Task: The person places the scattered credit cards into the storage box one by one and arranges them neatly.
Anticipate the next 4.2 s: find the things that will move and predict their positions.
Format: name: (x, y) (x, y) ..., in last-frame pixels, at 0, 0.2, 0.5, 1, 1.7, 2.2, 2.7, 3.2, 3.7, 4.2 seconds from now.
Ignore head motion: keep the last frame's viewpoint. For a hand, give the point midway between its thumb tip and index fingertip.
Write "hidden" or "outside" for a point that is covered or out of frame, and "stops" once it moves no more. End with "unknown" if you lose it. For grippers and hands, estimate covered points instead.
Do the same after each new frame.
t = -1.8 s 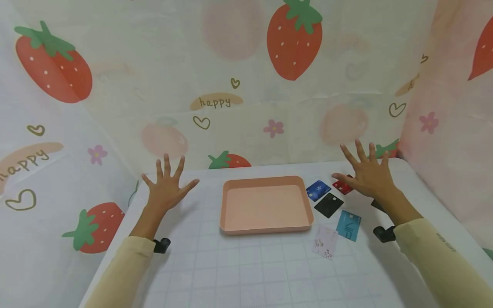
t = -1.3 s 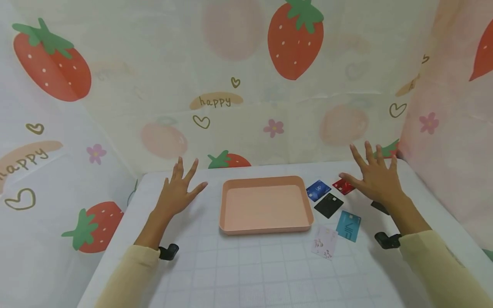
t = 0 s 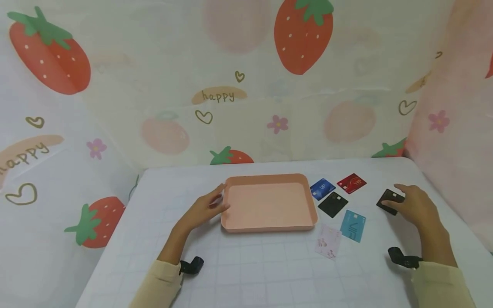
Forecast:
black credit card: (391, 201) (391, 201) (391, 201) (391, 201) (392, 206) (391, 209) (389, 208) (384, 200) (373, 194) (356, 195)
right hand: (376, 193) (379, 194) (379, 195) (380, 199) (382, 202) (387, 198) (388, 193) (383, 187) (372, 182) (356, 181)

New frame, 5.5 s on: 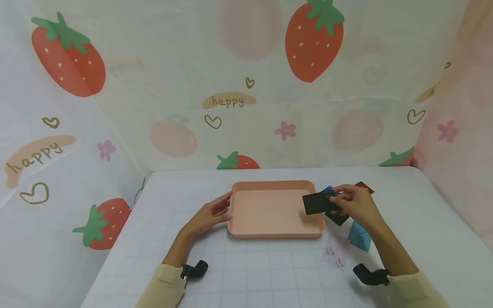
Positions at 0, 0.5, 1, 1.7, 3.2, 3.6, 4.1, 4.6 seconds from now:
black credit card: (320, 203) (307, 201) (298, 196) (284, 192) (265, 193) (258, 194) (253, 195) (250, 198)
right hand: (323, 191) (308, 191) (300, 186) (286, 182) (267, 185) (260, 187) (256, 188) (255, 191)

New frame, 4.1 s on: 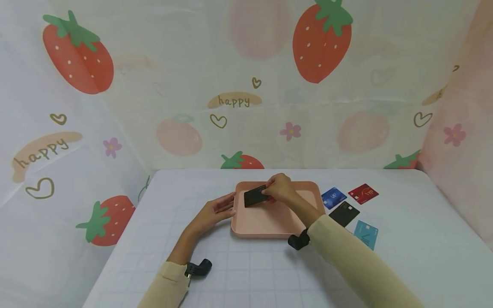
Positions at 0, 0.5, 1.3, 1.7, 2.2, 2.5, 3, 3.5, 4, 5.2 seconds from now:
right hand: (260, 189) (259, 191) (259, 195) (259, 196) (260, 192) (261, 190) (264, 189) (274, 192) (295, 199) (338, 204)

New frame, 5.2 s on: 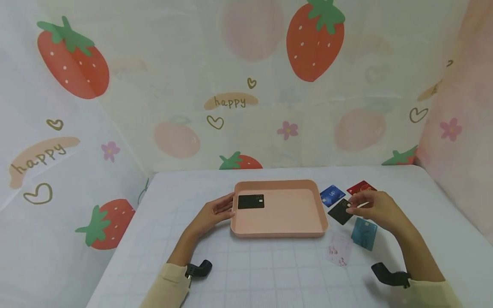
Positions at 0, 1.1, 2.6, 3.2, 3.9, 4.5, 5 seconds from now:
light blue VIP card: (364, 234) (364, 234) (363, 233) (363, 233) (366, 234) (371, 234) (376, 233)
right hand: (337, 202) (352, 219) (351, 224) (351, 225) (354, 225) (361, 221) (366, 219)

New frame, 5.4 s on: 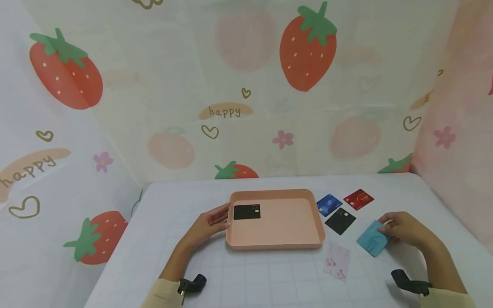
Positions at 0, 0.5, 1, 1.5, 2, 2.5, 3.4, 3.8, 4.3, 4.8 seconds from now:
light blue VIP card: (374, 238) (371, 227) (361, 216) (349, 212) (338, 211) (326, 208) (302, 205) (294, 204) (286, 204) (281, 207)
right hand: (366, 221) (364, 211) (356, 201) (346, 199) (337, 198) (324, 196) (301, 194) (294, 193) (286, 194) (280, 197)

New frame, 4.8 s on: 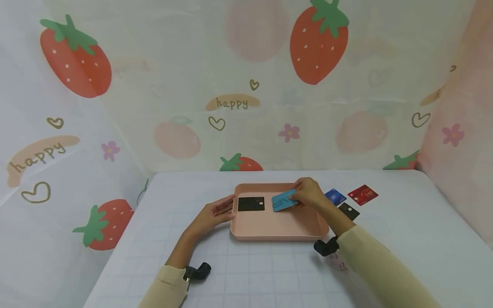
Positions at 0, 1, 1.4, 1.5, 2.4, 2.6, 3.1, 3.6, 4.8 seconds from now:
right hand: (285, 191) (280, 193) (279, 194) (279, 194) (280, 192) (281, 192) (279, 190) (281, 195) (317, 216)

